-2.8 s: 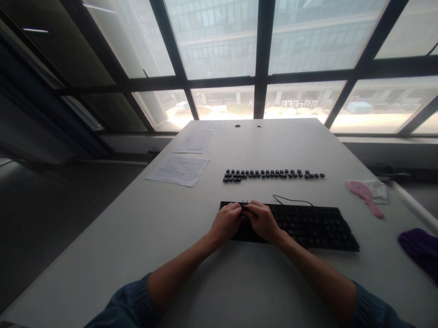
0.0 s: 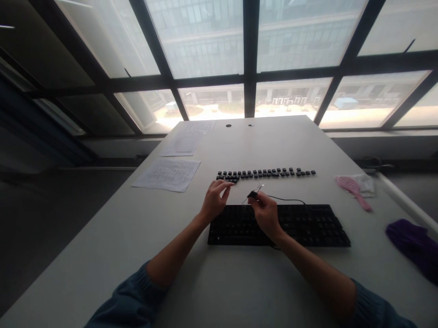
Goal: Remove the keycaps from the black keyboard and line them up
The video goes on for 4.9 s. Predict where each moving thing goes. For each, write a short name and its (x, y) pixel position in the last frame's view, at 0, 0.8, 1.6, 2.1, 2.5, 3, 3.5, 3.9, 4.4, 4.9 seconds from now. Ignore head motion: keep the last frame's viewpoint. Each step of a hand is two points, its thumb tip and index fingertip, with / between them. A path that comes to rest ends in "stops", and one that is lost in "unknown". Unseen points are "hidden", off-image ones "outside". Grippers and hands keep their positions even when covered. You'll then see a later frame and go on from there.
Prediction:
wire keycap puller with black handle: (253, 195) (245, 207) (244, 209) (245, 211) (247, 205) (252, 199) (253, 198) (253, 197) (256, 196) (253, 203)
black keycap: hidden hidden hidden hidden hidden (246, 208) (240, 179) stops
left hand: (230, 188)/(235, 186) (243, 224)/(242, 216) (244, 218)/(245, 219) (243, 219)/(244, 219) (244, 217)/(245, 217) (244, 216)/(246, 213) (240, 181)/(240, 180) (240, 182)/(240, 180) (240, 179)/(239, 177) (242, 211)/(248, 212)
right hand: (251, 199)/(249, 204) (244, 212)/(249, 220) (245, 213)/(246, 222) (245, 214)/(244, 221) (247, 210)/(249, 217) (250, 204)/(250, 210) (251, 202)/(250, 208) (250, 202)/(250, 208) (253, 200)/(252, 205) (252, 207)/(253, 215)

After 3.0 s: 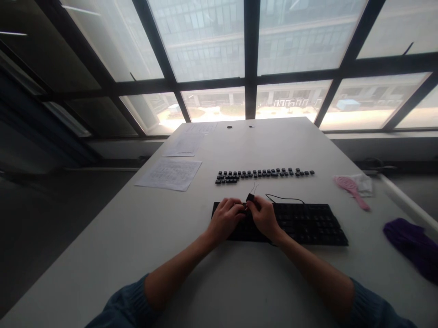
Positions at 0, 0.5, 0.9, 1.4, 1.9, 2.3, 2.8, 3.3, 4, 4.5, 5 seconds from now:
wire keycap puller with black handle: (250, 197) (252, 196) (252, 195) (254, 194) (252, 201) (249, 202) (247, 206) (248, 207) (253, 199) (256, 196) (255, 196)
black keycap: (245, 206) (240, 178) stops
black keycap: hidden hidden hidden hidden hidden hidden hidden hidden (249, 209) (243, 191) (242, 179)
left hand: (243, 213)/(245, 210) (239, 180)/(239, 179) (240, 181)/(240, 180) (239, 178)/(238, 176) (241, 209)/(246, 209) (242, 211)/(247, 212) (246, 219)/(248, 216) (247, 214)/(249, 216) (248, 215)/(250, 207) (243, 193)/(244, 190) (243, 180)/(244, 178)
right hand: (249, 202)/(249, 207) (249, 200)/(249, 206) (249, 200)/(249, 205) (251, 198)/(251, 203) (251, 205)/(251, 212) (249, 207)/(254, 216) (249, 210)/(247, 217) (249, 210)/(247, 216) (253, 204)/(252, 210) (255, 201)/(255, 207) (254, 201)/(253, 206)

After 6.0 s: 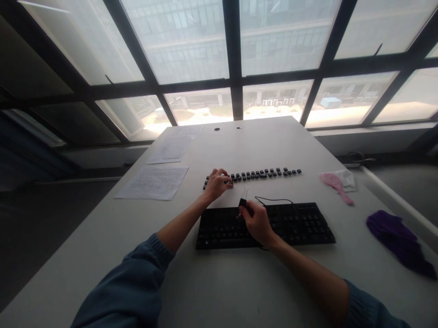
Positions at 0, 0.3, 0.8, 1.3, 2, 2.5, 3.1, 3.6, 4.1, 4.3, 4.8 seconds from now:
wire keycap puller with black handle: (243, 202) (243, 202) (242, 202) (243, 202) (242, 203) (245, 202) (243, 209) (241, 212) (245, 211) (244, 212) (249, 203)
left hand: (232, 185)/(232, 183) (232, 185)/(233, 183) (231, 183)/(234, 181) (233, 185)/(233, 186) (233, 185)/(232, 185) (231, 198)/(236, 196) (235, 219)/(241, 217) unknown
right hand: (242, 208)/(242, 214) (241, 208)/(241, 214) (241, 208)/(242, 214) (241, 208)/(242, 214) (241, 208)/(242, 214) (244, 206)/(245, 214) (244, 214)/(248, 222) (243, 217)/(244, 223) (244, 215)/(246, 223) (244, 215)/(246, 222) (248, 208)/(249, 215)

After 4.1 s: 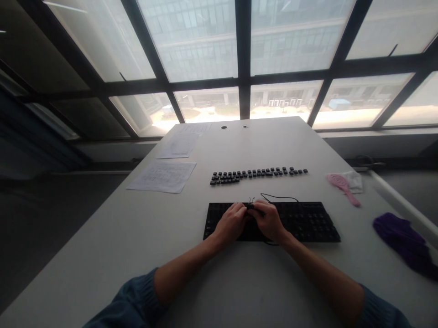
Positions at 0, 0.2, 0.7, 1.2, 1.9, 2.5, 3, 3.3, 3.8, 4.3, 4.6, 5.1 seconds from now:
wire keycap puller with black handle: (251, 206) (250, 206) (255, 198) (255, 197) (254, 197) (262, 193) (254, 202) (253, 205) (254, 206) (257, 199) (258, 199) (260, 196)
black keycap: hidden hidden (250, 209) (241, 184) (241, 179) stops
black keycap: hidden hidden hidden hidden hidden hidden hidden hidden hidden (253, 208) (254, 210) (248, 180)
left hand: (248, 215)/(250, 217) (248, 214)/(248, 215) (248, 216)/(252, 212) (242, 186)/(242, 184) (243, 180)/(243, 178) (245, 201)/(251, 201) (245, 213)/(252, 211) (250, 218)/(251, 216) (253, 215)/(253, 215) (253, 214)/(254, 210) (252, 214)/(255, 212) (248, 183)/(247, 181)
right hand: (251, 209)/(252, 217) (250, 209)/(252, 216) (254, 203)/(255, 210) (254, 202)/(254, 208) (254, 203)/(253, 208) (259, 198)/(258, 203) (255, 206)/(258, 214) (255, 210)/(257, 217) (256, 209)/(256, 217) (257, 205)/(257, 210) (258, 204)/(258, 210) (259, 202)/(258, 206)

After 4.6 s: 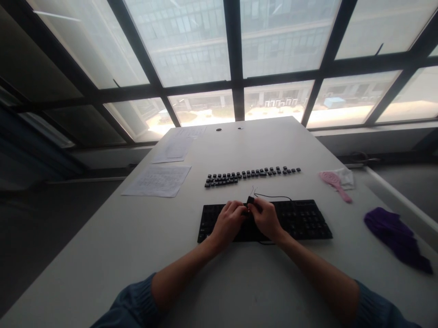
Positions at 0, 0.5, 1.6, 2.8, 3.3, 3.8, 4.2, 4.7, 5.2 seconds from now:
wire keycap puller with black handle: (250, 200) (253, 196) (253, 198) (250, 205) (251, 206) (253, 205) (257, 198) (261, 195) (259, 194)
black keycap: (246, 210) (240, 181) stops
black keycap: hidden hidden hidden hidden hidden hidden (252, 208) (254, 205) (246, 179)
left hand: (245, 215)/(248, 212) (241, 184)/(241, 182) (237, 177)/(238, 176) (248, 216)/(250, 216) (250, 216)/(254, 216) (251, 214)/(252, 215) (251, 215)/(252, 208) (251, 207)/(252, 204) (247, 179)/(245, 178)
right hand: (251, 205)/(251, 210) (252, 202)/(251, 207) (251, 203)/(250, 207) (252, 210)/(254, 216) (253, 209)/(253, 215) (253, 207)/(254, 215) (256, 203)/(257, 210) (258, 198)/(258, 204) (258, 199)/(258, 205)

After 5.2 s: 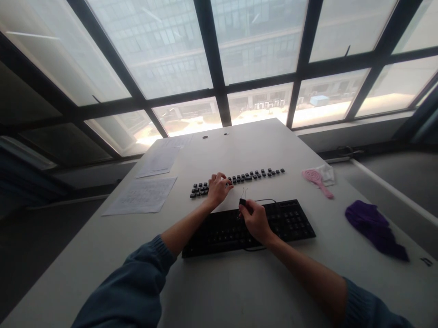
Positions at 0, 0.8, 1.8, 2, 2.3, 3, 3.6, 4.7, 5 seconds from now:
wire keycap puller with black handle: (242, 201) (242, 202) (242, 208) (240, 211) (240, 212) (241, 211) (246, 203) stops
black keycap: hidden hidden hidden hidden hidden hidden (244, 216) (235, 186) (234, 186)
left hand: (232, 186)/(231, 185) (227, 184)/(228, 183) (243, 230)/(241, 220) (242, 228)/(242, 220) (242, 225)/(243, 221) (241, 222)/(242, 222) (243, 223)/(246, 219) (236, 185)/(236, 183) (235, 185)/(235, 185)
right hand: (240, 206)/(241, 212) (240, 206)/(241, 212) (241, 211)/(245, 220) (240, 214)/(243, 222) (241, 216)/(241, 220) (241, 213)/(243, 219) (245, 207)/(246, 213) stops

